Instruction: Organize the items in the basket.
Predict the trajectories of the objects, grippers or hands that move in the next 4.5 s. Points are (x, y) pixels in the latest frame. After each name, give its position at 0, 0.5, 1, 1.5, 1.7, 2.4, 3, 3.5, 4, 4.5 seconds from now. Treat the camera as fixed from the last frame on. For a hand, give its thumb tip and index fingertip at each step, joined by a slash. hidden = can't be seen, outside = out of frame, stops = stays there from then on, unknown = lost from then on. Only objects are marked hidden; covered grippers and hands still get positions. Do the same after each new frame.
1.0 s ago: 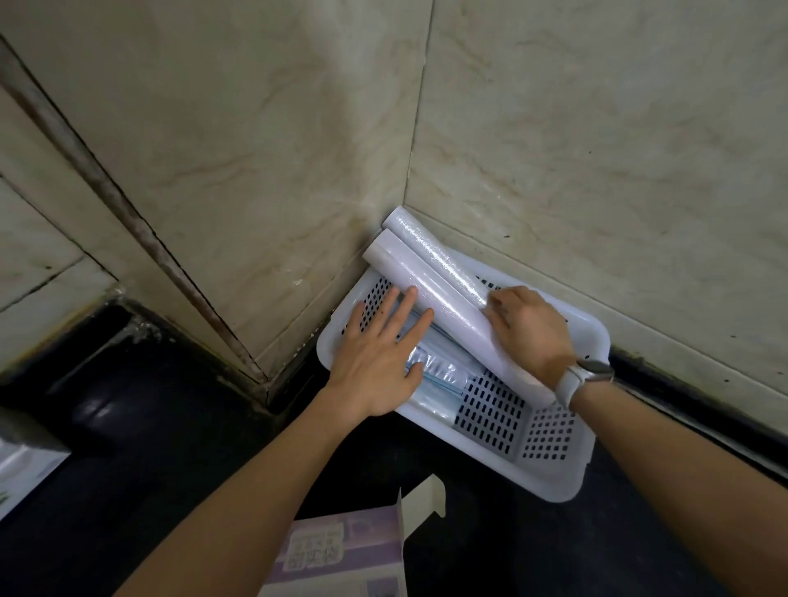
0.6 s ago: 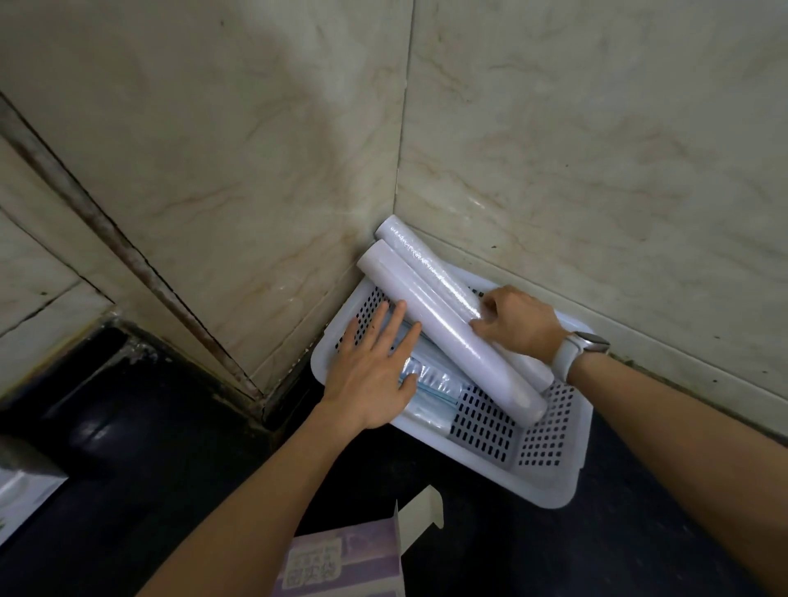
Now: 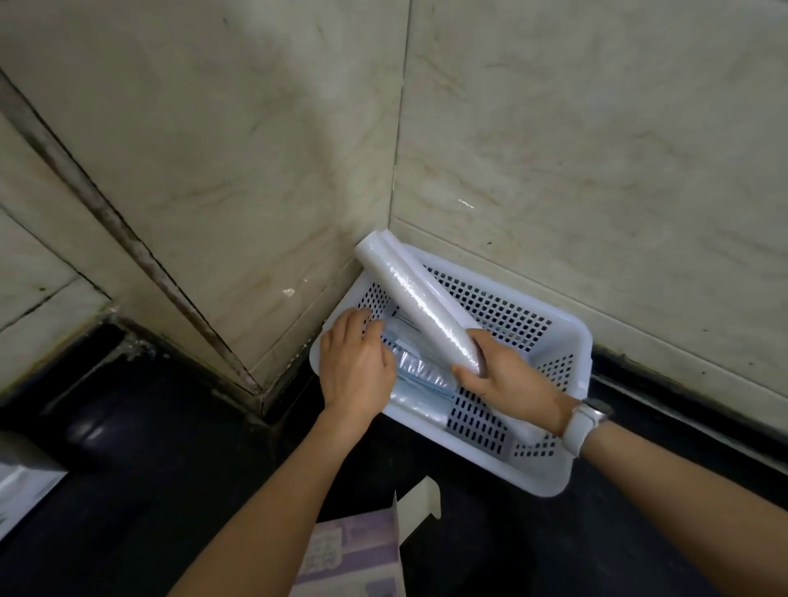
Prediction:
shiny cling film roll: (425, 308) (431, 290) (435, 279) (437, 281) (437, 279) (436, 311) (448, 316) stops
pale lavender plastic roll: (461, 315) (451, 278) (454, 271) (458, 272) (459, 271) (469, 293) stops
bundle of clear zip bags: (416, 369) (422, 360) (436, 350) (431, 350) (425, 347) (369, 297) (398, 317) (415, 344) (400, 367) (398, 379)
left hand: (377, 347)/(378, 325) (393, 348)/(392, 327) (429, 342)/(426, 310) (418, 345)/(418, 331) (393, 324)/(408, 318) (386, 326)/(362, 311) (420, 356)/(411, 353) (383, 344)/(404, 286) (380, 371)/(377, 337) (360, 412)/(353, 365)
right hand: (448, 366)/(452, 335) (459, 332)/(472, 293) (461, 324)/(471, 283) (460, 324)/(471, 282) (462, 324)/(471, 288) (453, 353)/(456, 318) (430, 306)/(421, 290) (449, 342)/(440, 328) (422, 371)/(425, 369) (429, 397)/(427, 361)

